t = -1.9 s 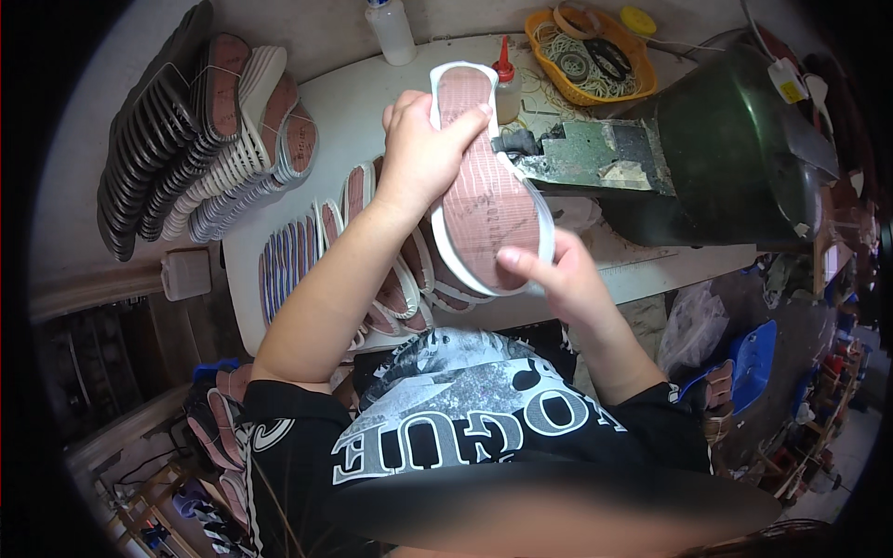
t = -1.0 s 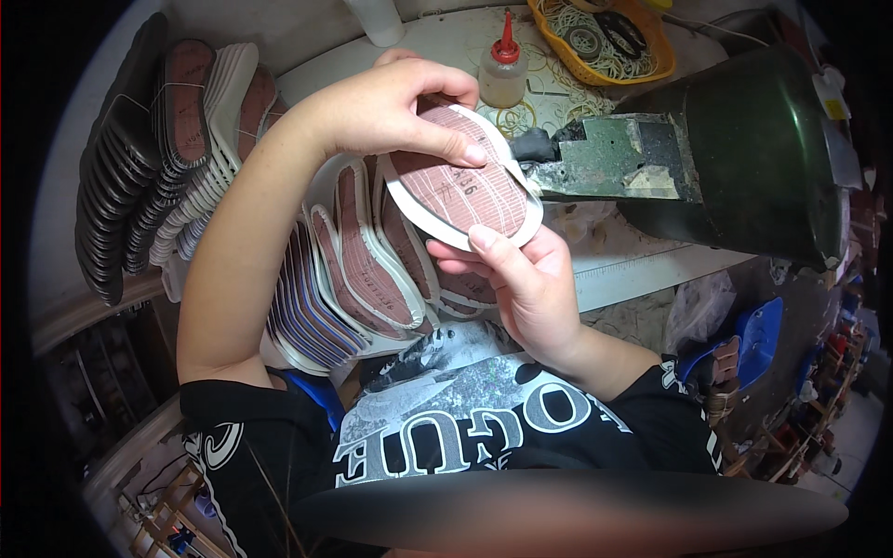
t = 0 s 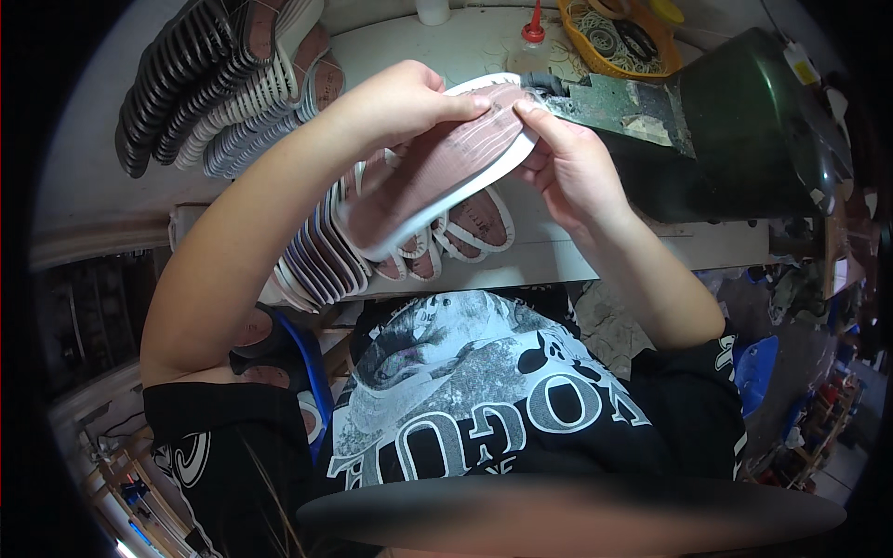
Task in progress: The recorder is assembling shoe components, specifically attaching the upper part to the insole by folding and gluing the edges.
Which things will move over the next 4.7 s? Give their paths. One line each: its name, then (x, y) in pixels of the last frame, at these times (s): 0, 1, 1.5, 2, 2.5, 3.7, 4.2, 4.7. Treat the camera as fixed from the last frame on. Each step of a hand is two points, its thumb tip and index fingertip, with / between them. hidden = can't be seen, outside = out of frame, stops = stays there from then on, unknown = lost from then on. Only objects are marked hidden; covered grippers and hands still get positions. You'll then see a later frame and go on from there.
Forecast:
pink insole with white edging: (440, 165) (506, 142) (507, 112) (502, 112) (451, 130) (461, 130) (439, 184) (450, 192)
left hand: (490, 107)/(449, 123) (495, 93)/(471, 113) (501, 69)/(499, 34) (505, 112)/(498, 81) (489, 122)/(460, 114) (461, 69)/(455, 101) (450, 160)/(457, 129) (468, 199)/(442, 145)
right hand: (530, 107)/(502, 112) (500, 230)/(488, 232) (510, 144)/(490, 151) (522, 138)/(489, 141) (534, 119)/(497, 129) (474, 202)/(474, 199) (468, 165)/(496, 160) (472, 180)/(495, 175)

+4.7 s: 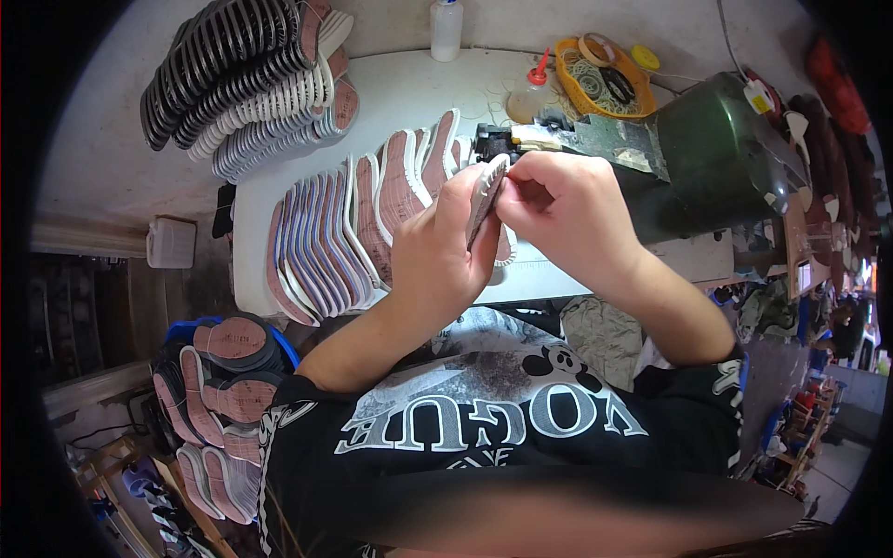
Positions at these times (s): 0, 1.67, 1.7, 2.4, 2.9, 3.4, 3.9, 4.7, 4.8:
pink insole with white edging: (484, 206) (471, 230) (472, 228) (513, 206) (528, 178) (455, 217) (441, 209) (415, 239) (413, 243)
left hand: (497, 214)/(486, 164) (494, 182)/(494, 196) (492, 180)/(493, 198) (520, 158)/(514, 201) (512, 140)/(481, 180) (448, 160)/(481, 182) (468, 159)/(499, 191) (456, 181)/(478, 233) (447, 195)/(466, 249)
right hand: (504, 197)/(522, 195) (499, 232)/(487, 235) (500, 226)/(488, 232) (541, 189)/(520, 208) (548, 232)/(529, 216) (464, 251)/(482, 232) (495, 126)/(524, 115) (522, 119)/(494, 148) (534, 133)/(500, 150)

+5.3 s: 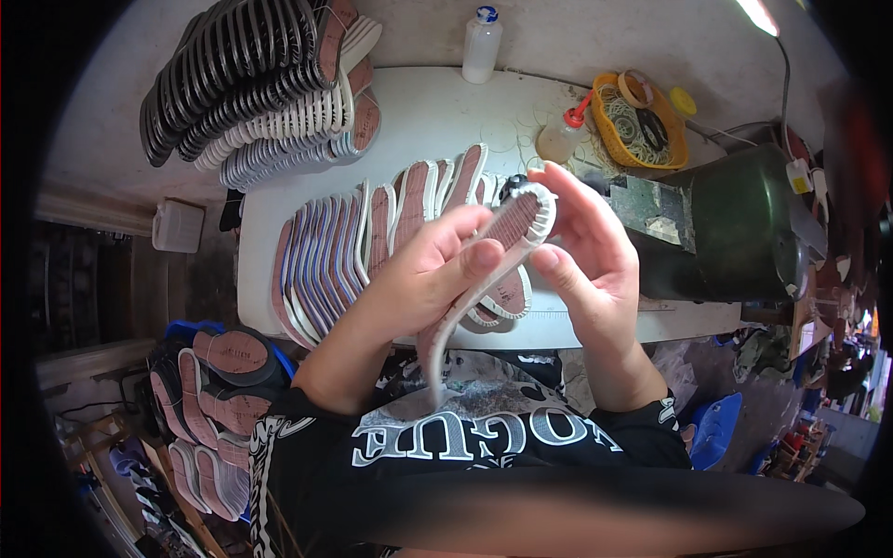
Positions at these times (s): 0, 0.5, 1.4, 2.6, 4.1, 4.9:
pink insole with white edging: (474, 286) (480, 310) (440, 240) (434, 263) (413, 276) (318, 248)
left hand: (495, 235)/(518, 253) (509, 361)/(539, 297) (436, 269)/(454, 294) (406, 289)/(445, 304) (426, 329)/(444, 287) (380, 300)/(341, 267)
right hand: (535, 249)/(552, 176) (520, 357)/(556, 283) (482, 352)/(471, 335) (480, 366)/(491, 349) (486, 379)/(467, 340) (442, 329)/(464, 283)

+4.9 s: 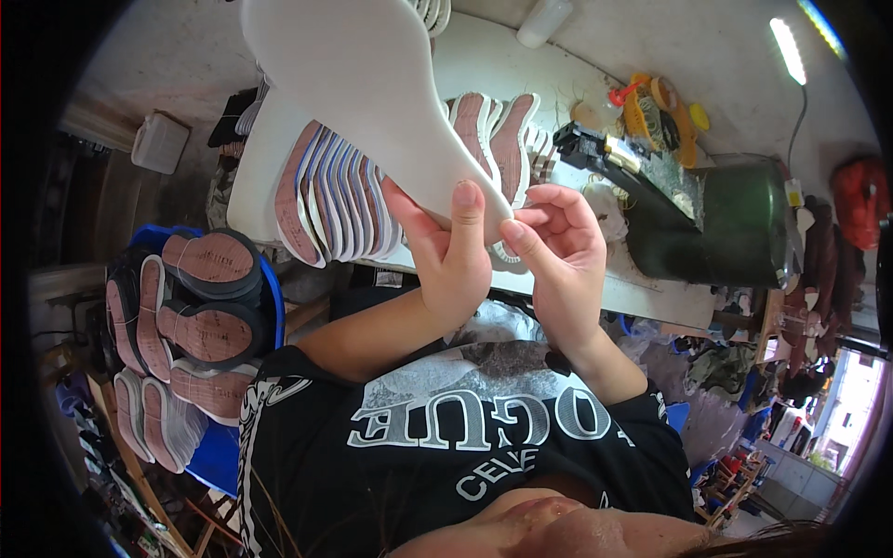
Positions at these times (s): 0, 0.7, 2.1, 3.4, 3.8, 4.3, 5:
pink insole with white edging: (398, 119) (334, 91) (309, 156) (292, 169) (291, 176) (285, 204) (280, 201)
white glue bottle with blue cap: (544, 20) (544, 20) (544, 20) outside (506, 68) (489, 97) (495, 88)
left hand: (458, 184)/(409, 149) (376, 157)/(380, 127) (336, 178)/(378, 127) (357, 148)/(327, 101) (369, 135)/(338, 83) (374, 158)/(349, 99) (367, 155)/(341, 94)
right hand: (512, 229)/(537, 191) (462, 179)/(479, 146) (465, 181)/(460, 160) outside (538, 110)/(483, 27) (541, 129)/(463, 64) (544, 125)/(472, 56)

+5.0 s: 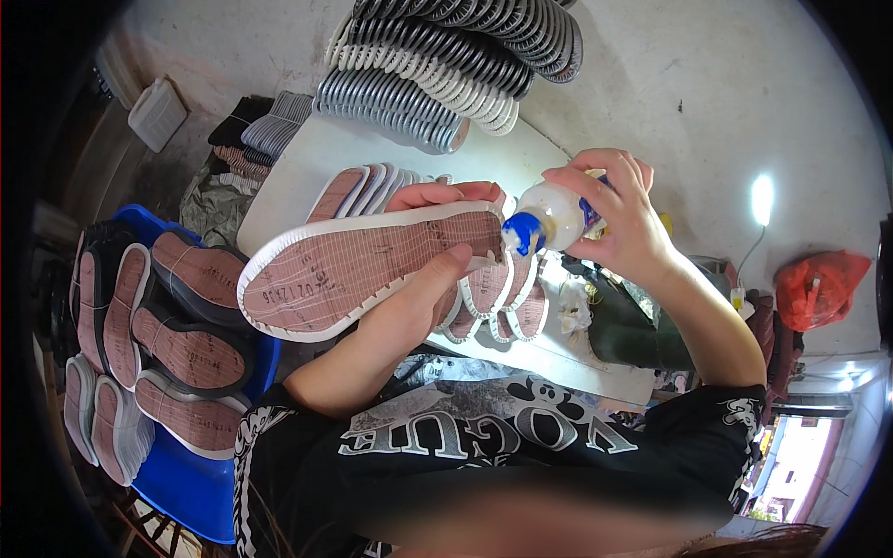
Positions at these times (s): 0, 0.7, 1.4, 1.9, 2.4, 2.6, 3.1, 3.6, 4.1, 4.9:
pink insole with white edging: (374, 262) (358, 215) (326, 153) (407, 192) (536, 243) (553, 240) (546, 271) (514, 293) (507, 321) (497, 359)
white glue bottle with blue cap: (558, 215) (558, 148) (551, 147) (551, 147) (551, 147) (551, 147) (551, 147) (551, 147) (551, 147) hidden
left hand: (471, 251)/(460, 188) (439, 201)/(437, 161) (393, 192)/(398, 165) (460, 240)/(477, 204) (563, 312)/(570, 294) (569, 315)/(570, 296) (565, 298)/(569, 272) (521, 334)/(514, 307) (536, 284)/(518, 274) (537, 332)/(524, 335)
right hand: (574, 245)/(550, 184) (558, 158)/(573, 133) (574, 181)/(585, 167) (518, 363)/(506, 339) (554, 333)/(558, 306) (549, 344)/(546, 315) (546, 342)/(538, 326) (560, 309)/(546, 296) (528, 331)/(512, 325) (536, 344)/(516, 339)

